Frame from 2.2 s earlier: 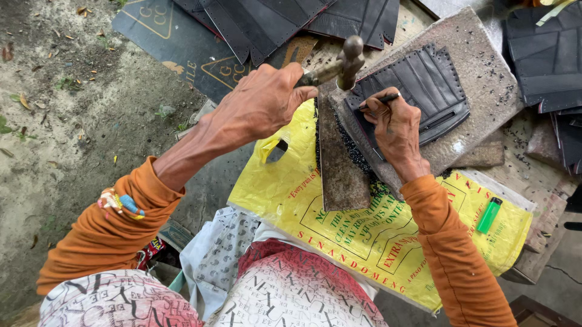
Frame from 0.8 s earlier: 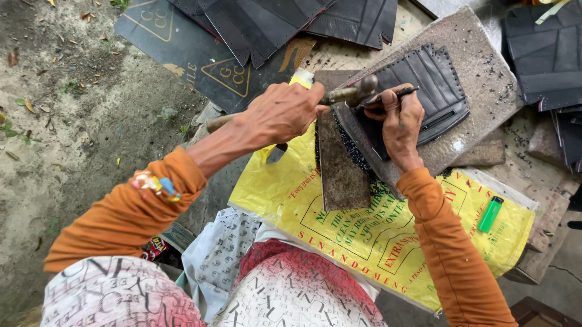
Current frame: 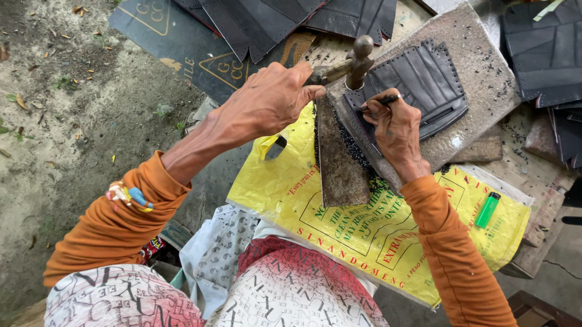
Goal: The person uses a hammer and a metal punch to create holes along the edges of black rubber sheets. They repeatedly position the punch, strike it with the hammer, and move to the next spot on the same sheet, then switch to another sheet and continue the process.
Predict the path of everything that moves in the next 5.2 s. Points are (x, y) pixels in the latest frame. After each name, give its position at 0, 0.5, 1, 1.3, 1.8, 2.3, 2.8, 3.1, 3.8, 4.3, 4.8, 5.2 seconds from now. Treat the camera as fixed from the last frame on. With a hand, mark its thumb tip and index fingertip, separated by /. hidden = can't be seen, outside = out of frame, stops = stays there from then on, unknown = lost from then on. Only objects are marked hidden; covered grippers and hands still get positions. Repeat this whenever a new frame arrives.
ball-peen hammer with wooden handle: (327, 74) (357, 91) (357, 91) (394, 32) (332, 98) (337, 85) (377, 61) (379, 68) (338, 99) (341, 94) (348, 88) (380, 75)
thin metal hole punch: (378, 103) (374, 103) (371, 103) (370, 99) (391, 100) (385, 105) (380, 103) (378, 104) (394, 103) (390, 108) (385, 108) (381, 107)
left hand: (325, 90)/(300, 88) (354, 106)/(329, 100) (364, 99)/(340, 88) (382, 77)/(368, 59) (328, 110)/(307, 105) (334, 100)/(313, 93) (365, 88)/(344, 79) (383, 87)/(363, 69) (331, 110)/(313, 103) (332, 106)/(318, 98) (344, 100)/(324, 98) (388, 90)/(365, 80)
right hand: (374, 100)/(371, 105) (363, 102)/(368, 104) (362, 102)/(368, 105) (361, 101)/(364, 96) (388, 92)/(387, 97) (377, 103)/(376, 106) (370, 100)/(376, 106) (367, 103)/(376, 105) (390, 97)/(388, 103) (381, 106)/(381, 110) (375, 105)/(378, 110) (371, 107)/(378, 109)

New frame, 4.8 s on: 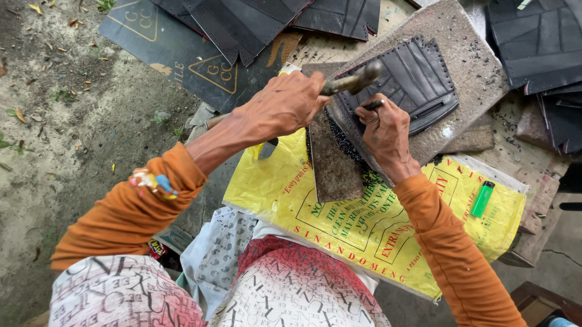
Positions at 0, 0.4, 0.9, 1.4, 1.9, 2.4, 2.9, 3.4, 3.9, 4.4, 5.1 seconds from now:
ball-peen hammer with wooden handle: (333, 87) (358, 72) (330, 96) (329, 101) (330, 101) (360, 80) (337, 97) (327, 101) (329, 102) (361, 88) (345, 98)
thin metal hole punch: (372, 105) (369, 104) (380, 104) (383, 110) (377, 111) (373, 110) (386, 106) (385, 113) (380, 113) (374, 116) (386, 115)
left hand: (330, 100)/(311, 98) (366, 87)/(344, 78) (326, 117)/(303, 114) (326, 114)/(307, 106) (328, 112)/(309, 109) (361, 96)/(343, 90) (332, 116)/(311, 111) (325, 116)/(305, 110) (328, 115)/(307, 108) (362, 102)/(341, 95) (342, 118)/(320, 109)
right hand: (362, 103)/(366, 108) (359, 104)/(365, 106) (370, 99)/(373, 106) (375, 110)/(373, 112) (372, 107)/(370, 113) (365, 110)/(368, 113) (372, 105)/(377, 112) (376, 113)/(375, 116) (374, 110)/(375, 116) (364, 114)/(370, 116) (380, 114)/(383, 117)

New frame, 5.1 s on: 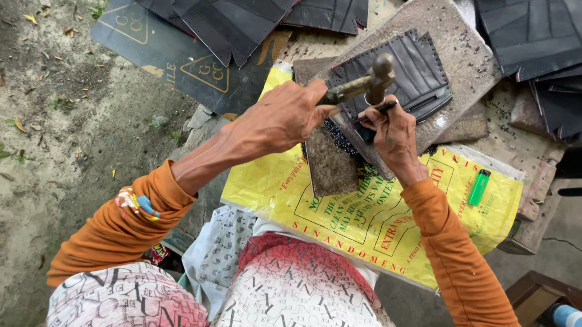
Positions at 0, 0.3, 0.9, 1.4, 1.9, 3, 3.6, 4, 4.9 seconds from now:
ball-peen hammer with wooden handle: (336, 94) (335, 96) (353, 91) (406, 18) (344, 95) (407, 42) (329, 107) (327, 107) (418, 53)
thin metal hole punch: (380, 109) (380, 110) (374, 111) (374, 112) (383, 111) (375, 113) (397, 117) (384, 120) (379, 122)
left hand: (334, 113)/(312, 105) (334, 114)/(312, 102) (344, 110)/(328, 98) (391, 67)/(373, 55) (340, 113)/(313, 109) (392, 93)/(376, 81) (324, 121)/(305, 115) (322, 122)/(302, 118) (400, 82)/(386, 75)
right hand: (373, 108)/(376, 111) (371, 110)/(372, 111) (367, 110)/(368, 118) (366, 110)/(365, 117) (373, 113)/(374, 111) (367, 115)/(367, 112) (386, 115)/(385, 120) (378, 120)/(376, 124) (369, 121)/(373, 126)

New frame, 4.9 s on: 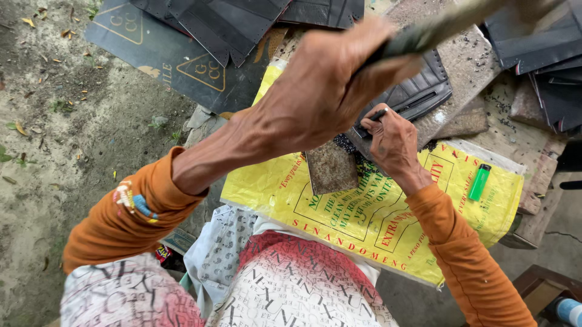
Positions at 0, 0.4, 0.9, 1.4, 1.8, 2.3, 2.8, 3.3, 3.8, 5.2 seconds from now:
ball-peen hammer with wooden handle: (409, 43) (342, 91) (324, 103) (325, 104) (324, 104) (349, 95) (362, 109) (352, 111) (339, 120) hidden
thin metal hole punch: (376, 116) (379, 115) (386, 116) (380, 120) (385, 119) (377, 123) (376, 125) (380, 125) hidden (437, 129)
black rubber sheet with zipper: (414, 89) (414, 89) (414, 89) (414, 89) (414, 89) (414, 89) (414, 89) (414, 89) (414, 89) outside
left hand: (392, 74)/(378, 67) (336, 113)/(313, 110) (323, 118)/(300, 115) (324, 119)/(301, 114) (321, 119)/(299, 116) (346, 111)/(324, 110) (359, 124)/(337, 117) (351, 121)/(330, 118) (329, 136)/(309, 129) (315, 12)/outside
right hand: (366, 116)/(370, 121) (366, 118)/(372, 122) (379, 118)/(378, 124) (369, 123)/(375, 127) (378, 118)/(379, 123) (368, 126)/(373, 127) (368, 128)/(372, 125) (372, 127)/(377, 126) (376, 130)/(376, 129) (452, 120)/(438, 123)

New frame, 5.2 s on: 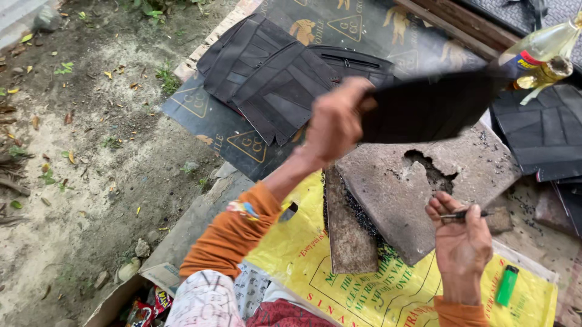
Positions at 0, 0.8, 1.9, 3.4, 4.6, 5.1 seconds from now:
thin metal hole punch: (462, 214) (451, 221) (442, 222) (446, 221) (500, 239) (504, 237)
black rubber sheet with zipper: (426, 107) (279, 62) (289, 43) (449, 60) stops
stack of black rubber sheets: (266, 80) (266, 80) (273, 18) (453, 71) stops
stack of black rubber sheets: (359, 68) (359, 68) (359, 68) (373, 80) (345, 87) (344, 89)
black rubber sheet with zipper: (362, 69) (362, 69) (362, 69) (377, 79) (351, 85) (350, 88)
left hand: (367, 104)/(370, 93) (247, 65)/(228, 46) (265, 55)/(240, 21) (359, 74)/(344, 31) (312, 109)/(281, 62) (318, 105)/(304, 55)
right hand: (477, 209)/(464, 209) (461, 215)/(448, 212) (449, 215)/(439, 212) (449, 216)/(436, 212) (502, 234)/(498, 235) (508, 231)/(503, 233)

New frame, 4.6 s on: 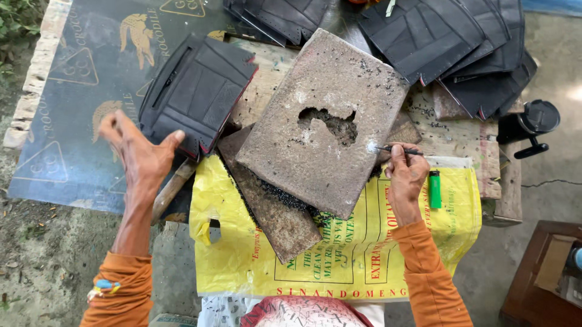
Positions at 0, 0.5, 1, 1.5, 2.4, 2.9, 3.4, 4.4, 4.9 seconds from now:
thin metal hole punch: (398, 150) (399, 148) (279, 174) (365, 171) (364, 158) (343, 142) hidden hidden hidden
black rubber sheet with zipper: (198, 94) (204, 95) (194, 93) (189, 87) (303, 125) (296, 125) (304, 127) (311, 124) (314, 124)
left hand: (180, 134)/(115, 110) (187, 126)/(141, 88) (177, 116)/(134, 93) (163, 99)/(135, 80) (262, 155)/(256, 138) (255, 160)/(256, 134) (263, 158)/(262, 131) (271, 153)/(266, 134) (277, 168)/(263, 136)
right hand: (397, 145)/(395, 147) (398, 141)/(396, 144) (284, 156)/(273, 164) (367, 163)/(358, 166) (366, 154)/(357, 155) (335, 147)/(335, 142) (323, 154)/(328, 158) (322, 160)/(330, 159) (324, 163)/(333, 163)

